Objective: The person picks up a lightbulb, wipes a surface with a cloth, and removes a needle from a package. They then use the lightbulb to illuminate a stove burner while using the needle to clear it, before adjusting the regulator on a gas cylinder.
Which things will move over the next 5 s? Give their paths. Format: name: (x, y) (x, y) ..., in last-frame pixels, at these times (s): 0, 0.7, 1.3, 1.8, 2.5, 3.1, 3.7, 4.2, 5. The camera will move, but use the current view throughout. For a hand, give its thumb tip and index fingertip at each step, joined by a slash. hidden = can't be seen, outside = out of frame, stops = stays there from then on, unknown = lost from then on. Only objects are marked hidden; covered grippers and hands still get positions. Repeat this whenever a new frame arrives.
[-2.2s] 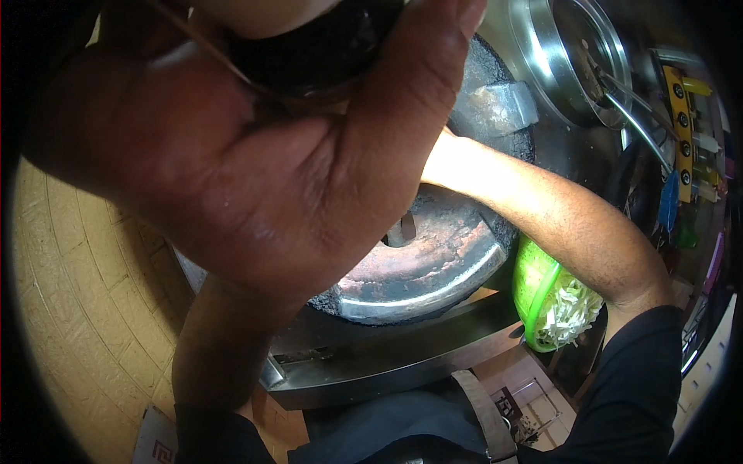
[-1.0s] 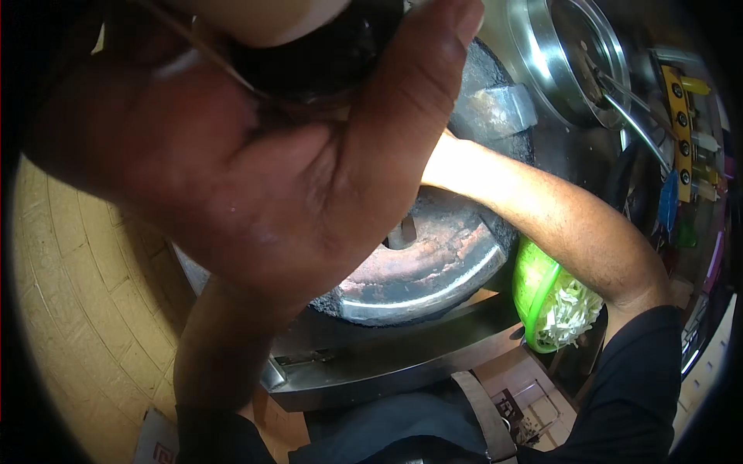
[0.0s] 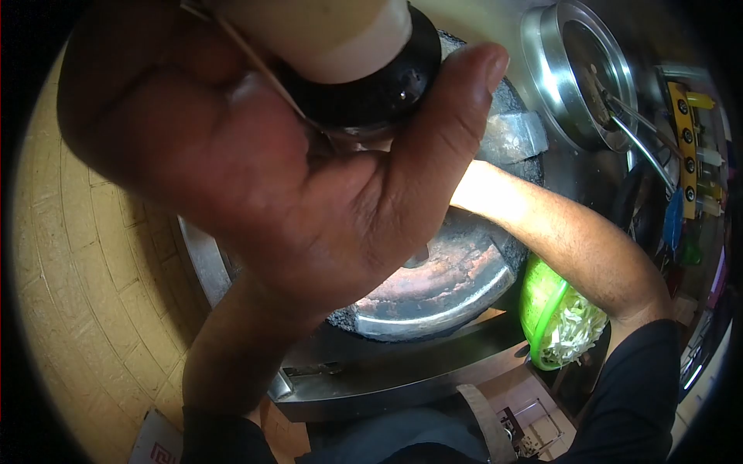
white lightbulb with black collar and wire hook: (348, 72) (360, 70) (296, 58) (288, 63) (344, 45) (345, 52) (365, 90) (358, 81) (361, 58)
left hand: (454, 63)/outside (463, 53)/outside (437, 53)/outside (417, 51)/outside unknown
right hand: (397, 172)/(390, 161) (388, 172)/(386, 164) (484, 145)/(490, 145) (476, 147)/(481, 145) (413, 168)/(399, 163) (360, 166)/(339, 142) (371, 169)/(361, 143) (393, 170)/(390, 161) (409, 162)/(395, 158)

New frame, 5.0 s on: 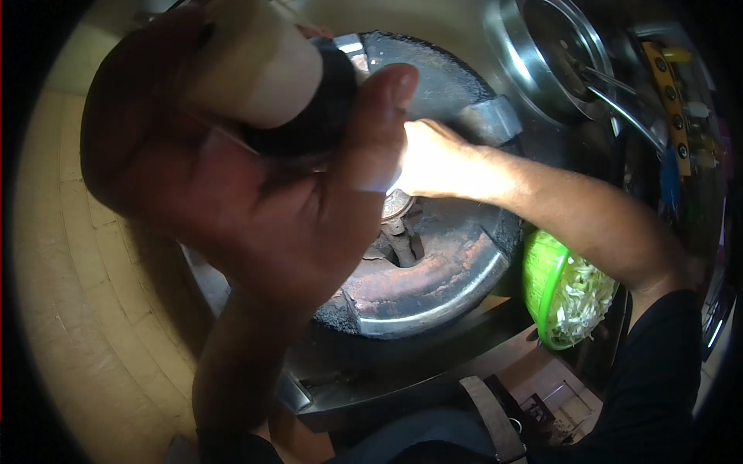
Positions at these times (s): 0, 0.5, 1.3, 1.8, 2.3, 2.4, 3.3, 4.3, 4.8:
white lightbulb with black collar and wire hook: (284, 93) (479, 359) (583, 443) (471, 428) (479, 343) (478, 343) (486, 334) stops
thin metal cleaning needles: hidden hidden (587, 325) (563, 266) (561, 236) (557, 228) hidden hidden hidden
red gas regulator knob: hidden hidden hidden hidden hidden (558, 205) (558, 191) stops
right hand: (389, 165)/(375, 164) (696, 349)/(701, 330) (586, 328)/(587, 321) (566, 266)/(562, 263) (563, 233)/(563, 227) (562, 223)/(562, 212) (553, 193)/(560, 187) (556, 189)/(563, 184) (555, 186)/(559, 189)

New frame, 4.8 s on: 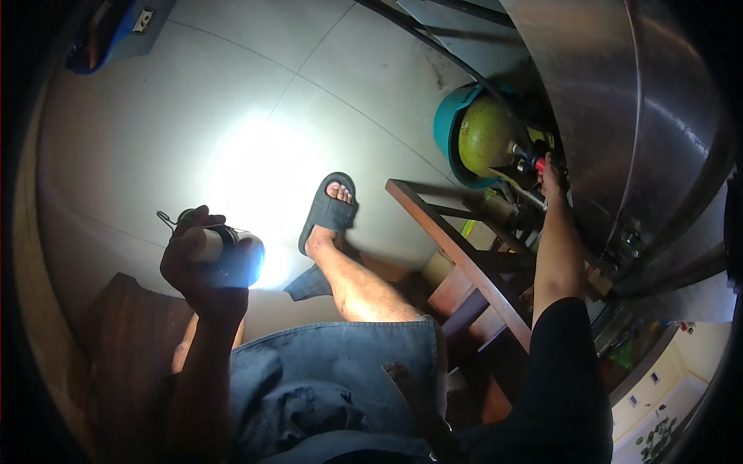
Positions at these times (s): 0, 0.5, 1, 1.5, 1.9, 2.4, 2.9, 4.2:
red gas regulator knob: (541, 166) (544, 166) (541, 164) (540, 164) (542, 165) (571, 207) (612, 291) hidden
left hand: (244, 236)/(205, 224) (235, 238)/(209, 222) (247, 237)/(216, 215) (241, 238)/(207, 224) (238, 235)/(214, 225) (249, 245)/(218, 236) unknown
right hand: (541, 156)/(537, 169) (537, 159)/(549, 156) (539, 155)/(539, 167) (543, 159)/(549, 164) (538, 160)/(554, 161) (536, 155)/(543, 156) (447, 303)/(433, 288) unknown

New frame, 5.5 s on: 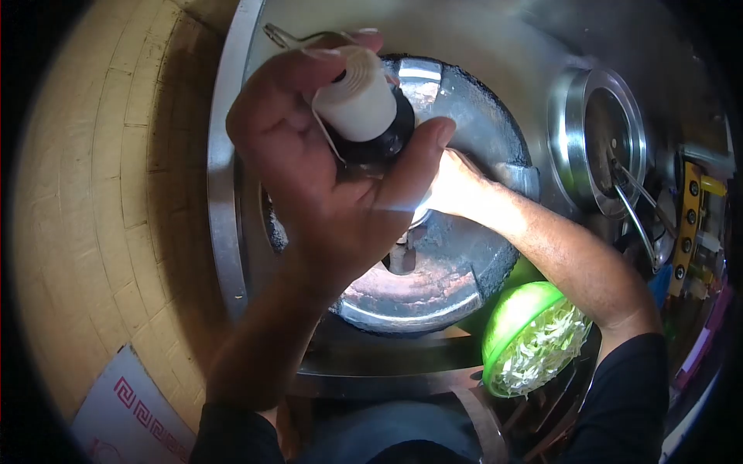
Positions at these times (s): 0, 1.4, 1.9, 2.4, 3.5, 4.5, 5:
white lightbulb with black collar and wire hook: (367, 118) hidden hidden (363, 131) (388, 161) (383, 155) (400, 147)
right hand: (409, 195)/(409, 185) (397, 180)/(386, 175) (399, 187)/(389, 181) (407, 189)/(400, 185) (383, 186)/(376, 165) (393, 142)/(356, 127) (389, 184)/(384, 178)

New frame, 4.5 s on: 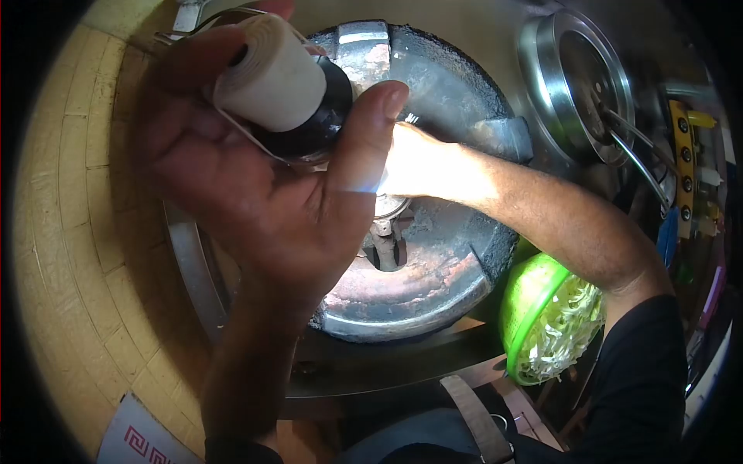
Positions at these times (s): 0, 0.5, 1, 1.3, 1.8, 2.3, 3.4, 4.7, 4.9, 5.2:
white lightbulb with black collar and wire hook: (296, 102) (316, 82) (275, 102) (266, 102) (262, 98) (264, 106) (254, 136) (250, 138) (252, 139) (257, 134)
thin metal cleaning needles: (410, 119) (409, 121) (410, 124) (409, 125) (409, 126) (408, 128) (424, 127) (417, 123) stops
left hand: (371, 84)/(205, 33) (385, 71)/outside (354, 85)/(176, 30) (344, 76)/(157, 45) (350, 77)/(152, 39) (357, 94)/(159, 38) (352, 109)/(169, 68) (335, 115)/(139, 93) (336, 119)/(139, 104) (343, 113)/(139, 93)
right hand: (340, 110)/(298, 107) (359, 172)/(353, 167) (352, 170)/(343, 165) (348, 165)/(337, 162) (345, 175)/(334, 169) (352, 179)/(346, 173) (382, 173)/(357, 163) (360, 169)/(346, 165) (363, 170)/(350, 166) (371, 169)/(364, 168)

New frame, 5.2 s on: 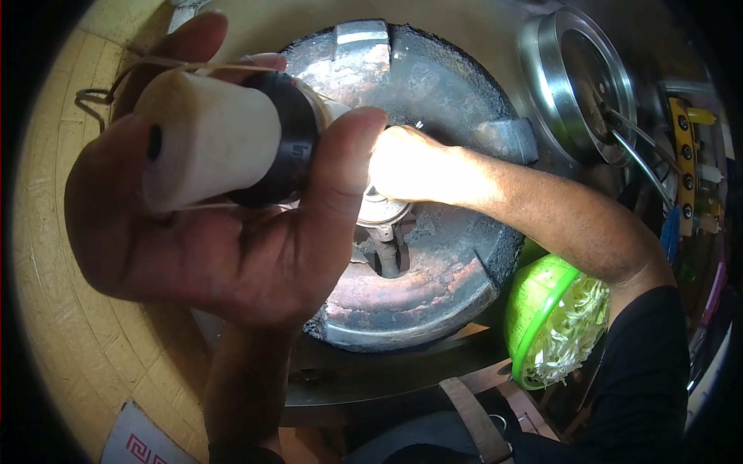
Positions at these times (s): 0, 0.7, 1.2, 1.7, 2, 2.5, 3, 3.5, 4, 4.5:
left hand: (349, 115)/(116, 97) (345, 109)/(120, 85) (347, 110)/(143, 72) (349, 116)/(151, 72) (346, 112)/(111, 95) (347, 118)/(143, 77) (364, 116)/(176, 69) (346, 122)/(165, 83) (352, 113)/(139, 91) (349, 108)/(143, 81)
right hand: (374, 173)/(366, 171) (383, 175)/(373, 173) (380, 175)/(368, 173) (380, 181)/(359, 174) (377, 180)/(357, 175) (374, 181)/(352, 177) (363, 175)/(347, 171) (388, 175)/(388, 177) (378, 176)/(367, 175) unknown

